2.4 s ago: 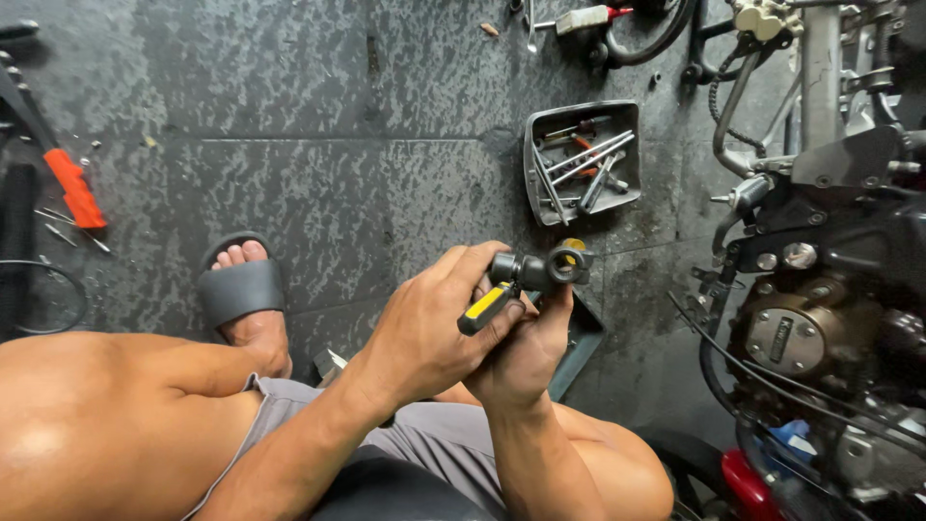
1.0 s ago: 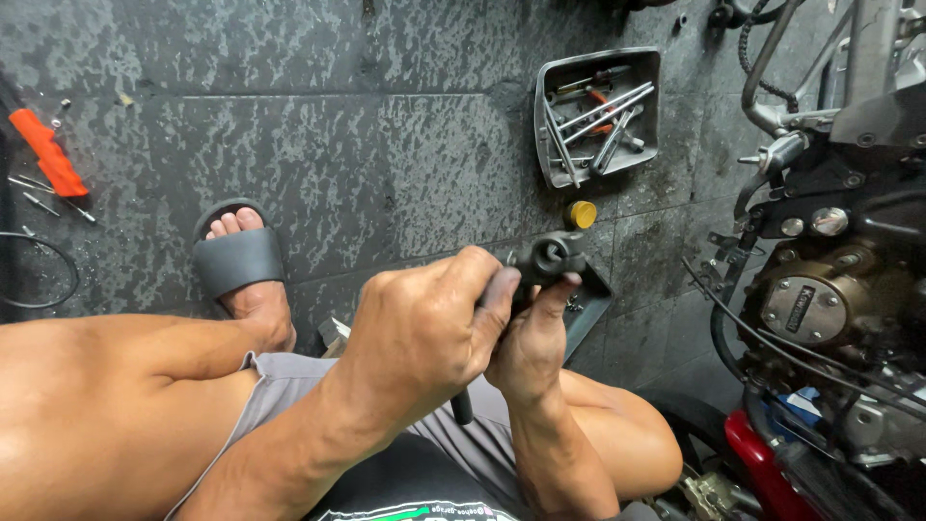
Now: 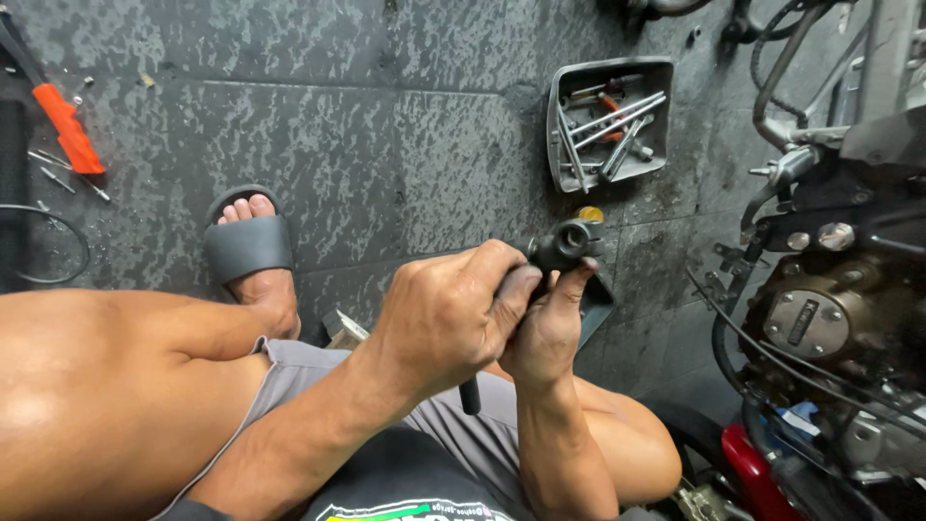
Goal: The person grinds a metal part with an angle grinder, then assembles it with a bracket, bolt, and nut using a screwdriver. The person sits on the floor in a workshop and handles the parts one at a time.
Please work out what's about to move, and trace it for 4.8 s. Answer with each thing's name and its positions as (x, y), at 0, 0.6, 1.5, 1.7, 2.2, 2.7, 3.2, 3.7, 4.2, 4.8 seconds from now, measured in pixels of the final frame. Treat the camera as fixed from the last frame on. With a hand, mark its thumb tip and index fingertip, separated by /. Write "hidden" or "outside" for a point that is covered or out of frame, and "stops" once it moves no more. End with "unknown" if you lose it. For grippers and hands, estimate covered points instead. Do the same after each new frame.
black metal kick-start lever: (541, 271) (561, 276) (565, 275) (572, 274) (540, 271) (520, 277) (514, 287) (505, 317) (505, 310) (515, 311)
small yellow and black screwdriver: hidden (521, 304) (515, 294) (528, 279) (462, 247) (460, 253) (465, 255) (463, 302) (445, 309) (465, 314)
short dark metal socket: (532, 247) (541, 263) (532, 263) (540, 256) (520, 245) (508, 258) (497, 268) (487, 278) (470, 293) (488, 296)
left hand: (537, 278)/(516, 273) (542, 317)/(534, 287) (516, 305)/(517, 253) (511, 282)/(529, 229) (497, 220)/(496, 200) (495, 236)/(496, 238) (501, 247)/(490, 257) (505, 298)/(468, 294) (485, 304)/(460, 304) (491, 339)/(505, 286)
right hand: (596, 265)/(518, 266) (619, 284)/(550, 262) (609, 291)/(510, 282) (623, 291)/(519, 262) (592, 280)/(511, 250) (548, 256)/(499, 247) (570, 256)/(505, 250) (519, 274)/(503, 315) (489, 287)/(496, 310) (537, 271)/(535, 310)

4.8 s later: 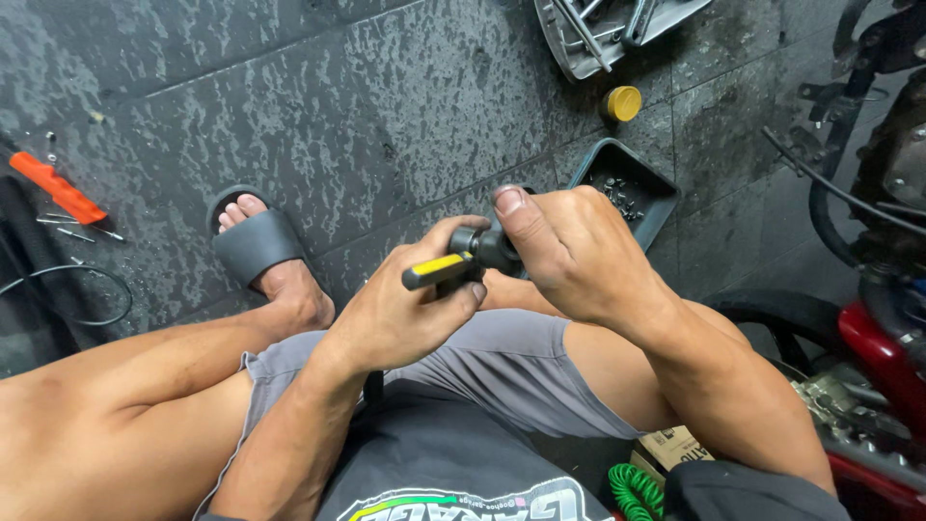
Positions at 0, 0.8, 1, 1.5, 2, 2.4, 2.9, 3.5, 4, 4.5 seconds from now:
black metal kick-start lever: (499, 252) (497, 288) (500, 305) (505, 325) (489, 293) (438, 252) (385, 260) (410, 275) (406, 260) (413, 210)
small yellow and black screwdriver: (441, 269) (507, 368) (519, 370) (522, 385) (502, 353) (488, 293) (527, 235) (535, 127) stops
short dark metal socket: (464, 242) (465, 294) (475, 314) (482, 332) (481, 294) (480, 262) (478, 220) (530, 183) (696, 83) (638, 75)
left hand: (478, 291)/(484, 224) (495, 323)/(475, 275) (511, 341)/(473, 284) (519, 358)/(456, 316) (478, 282)/(487, 255) (413, 219)/(447, 231) (337, 199)/(388, 210) (364, 207)/(422, 230) (372, 199)/(408, 206) (395, 156)/(429, 171)
right hand: (510, 200)/(528, 243) (509, 266)/(502, 265) (510, 275)/(504, 289) (509, 292)/(511, 314) (505, 251)/(487, 259) (458, 313)/(472, 258) (519, 252)/(514, 218) (513, 180)/(513, 141) (708, 71)/(693, 61) (624, 61)/(632, 55)

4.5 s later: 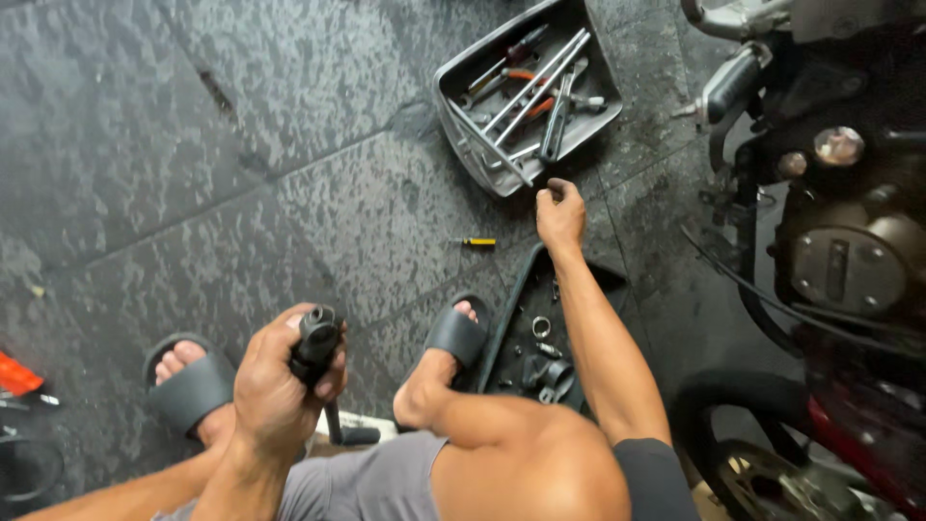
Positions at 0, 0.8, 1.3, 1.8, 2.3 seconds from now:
black metal kick-start lever: (318, 369) (357, 297) (357, 367) (379, 493) (360, 470)
left hand: (297, 321)/(335, 328) (284, 224)/(317, 226) (209, 342)/(204, 282) (137, 415)/(239, 459) (205, 331)/(263, 387)
right hand: (539, 180)/(548, 172) (397, 347)/(378, 306) (475, 412)/(437, 387) (473, 520)/(452, 478) (434, 509)/(412, 481)

